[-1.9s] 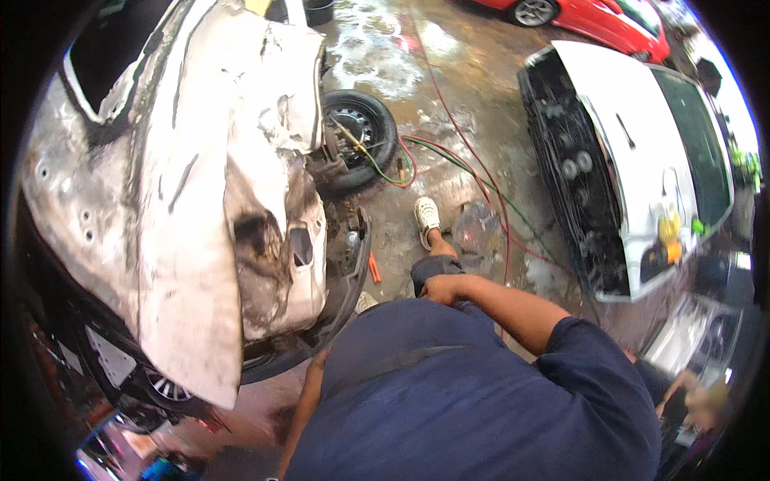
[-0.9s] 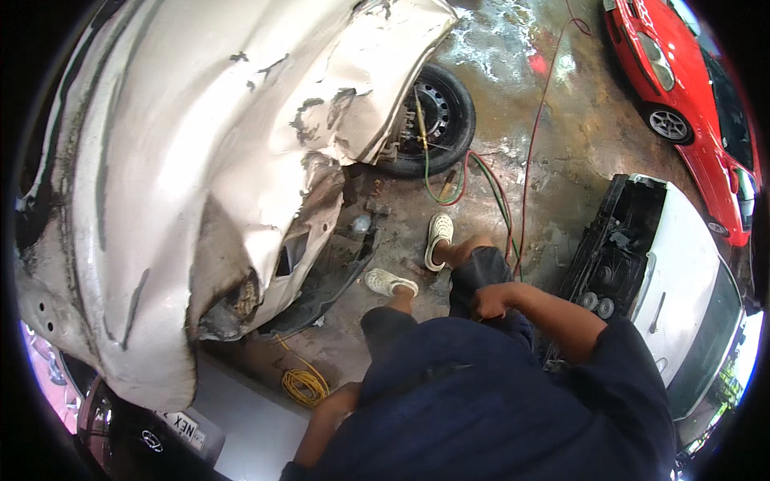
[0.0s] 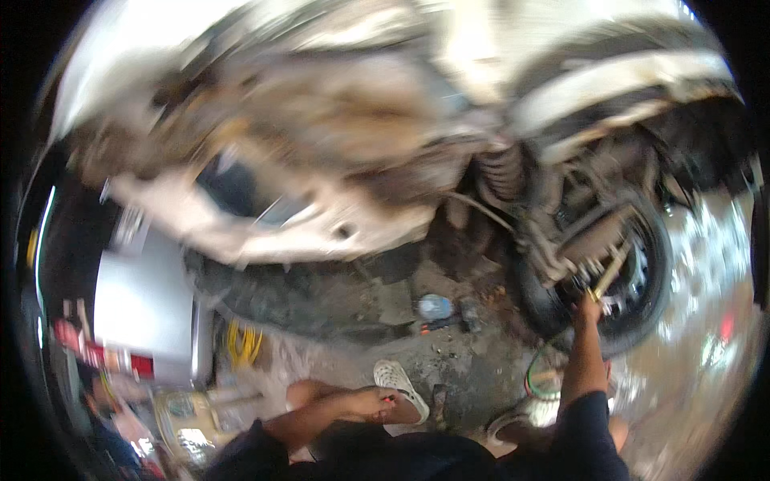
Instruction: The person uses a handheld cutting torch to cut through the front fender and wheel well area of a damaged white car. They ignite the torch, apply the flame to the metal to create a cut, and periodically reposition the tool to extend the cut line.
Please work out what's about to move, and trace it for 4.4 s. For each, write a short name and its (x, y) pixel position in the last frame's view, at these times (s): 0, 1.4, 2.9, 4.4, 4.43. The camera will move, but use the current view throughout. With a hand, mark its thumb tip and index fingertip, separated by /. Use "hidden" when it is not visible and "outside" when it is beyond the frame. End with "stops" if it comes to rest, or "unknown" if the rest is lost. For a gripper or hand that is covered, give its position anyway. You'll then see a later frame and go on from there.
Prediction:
brass cutting torch with hoses: (611, 272) (401, 427) (399, 405) (477, 432) (481, 431)
red lighter: (389, 398) (264, 381) (322, 291) (351, 301) (354, 304)
left hand: (390, 406)/(398, 399) (259, 373)/(265, 353) (264, 260)/(316, 262) (310, 250)/(364, 277) (310, 253)/(367, 283)
right hand: (584, 287)/(584, 289) (451, 438)/(465, 417) (430, 437)/(445, 415) (439, 453)/(462, 429) (441, 454)/(464, 430)

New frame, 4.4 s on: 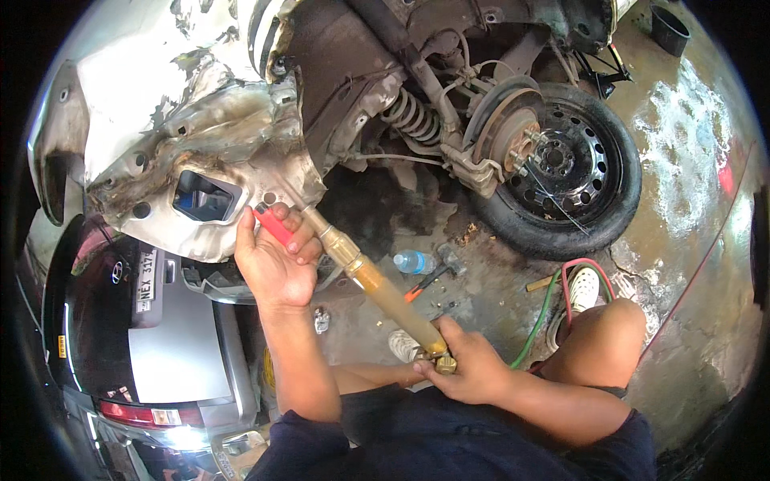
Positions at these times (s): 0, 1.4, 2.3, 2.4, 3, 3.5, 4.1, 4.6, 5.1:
brass cutting torch with hoses: (366, 277) (405, 243) (400, 223) (388, 217) (385, 211) (386, 213) (384, 216) (383, 217) (397, 209)
red lighter: (276, 228) hidden (399, 255) (396, 255) (396, 276) (404, 273) (397, 270) stops
left hand: (239, 204)/(275, 209) (338, 234)/(359, 229) (430, 267)/(408, 237) (422, 268)/(405, 235) (417, 293)/(383, 216) (422, 295)/(383, 216) (417, 292)/(370, 210) (414, 293)/(373, 210) unknown
right hand: (416, 364)/(432, 334) (430, 349)/(435, 312) (430, 330)/(436, 326) (425, 329)/(429, 326) (415, 334)/(415, 326) (418, 340)/(418, 332) (421, 333)/(419, 325) stops

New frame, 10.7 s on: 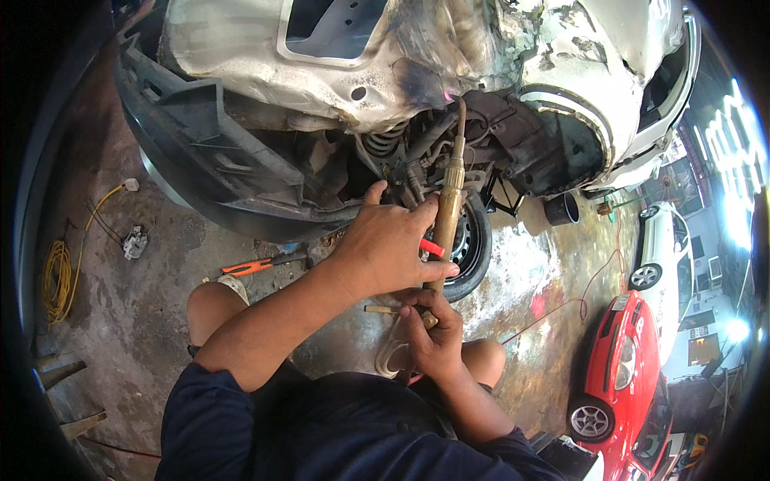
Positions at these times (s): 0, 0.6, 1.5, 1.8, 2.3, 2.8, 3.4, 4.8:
brass cutting torch with hoses: (450, 209) (454, 216) (429, 266) (490, 248) (456, 240) (450, 214) (448, 217) (443, 215)
red lighter: (431, 248) (434, 254) (379, 168) (431, 209) (444, 250) (433, 228) (426, 203) (419, 237)
left hand: (450, 277)/(431, 198) (455, 278)/(436, 200) (374, 131)/(389, 155) (453, 213)/(442, 220) (464, 276)/(447, 230) (461, 254)/(442, 188) (460, 213)/(433, 179) (452, 259)/(432, 228)
right hand: (404, 308)/(405, 301) (404, 317)/(409, 307) (411, 371)/(412, 367) (432, 356)/(439, 350) (412, 339)/(418, 332) (400, 318)/(406, 314) (404, 324)/(405, 313) (400, 311)/(404, 305)

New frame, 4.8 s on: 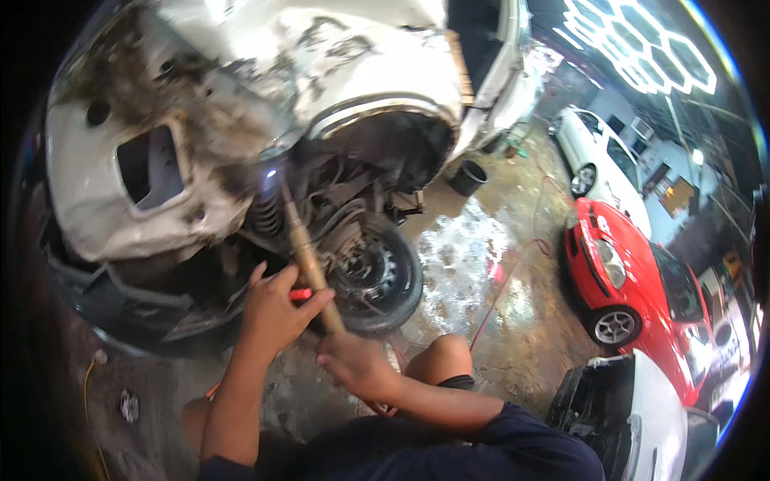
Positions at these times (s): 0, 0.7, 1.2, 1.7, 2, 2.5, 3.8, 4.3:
left hand: (333, 297)/(309, 281) (336, 298)/(312, 263) (333, 291)/(310, 270) (331, 292)/(308, 266) (331, 291)/(308, 264) (330, 289)/(308, 265) (330, 290)/(308, 265) (332, 291)/(308, 272)

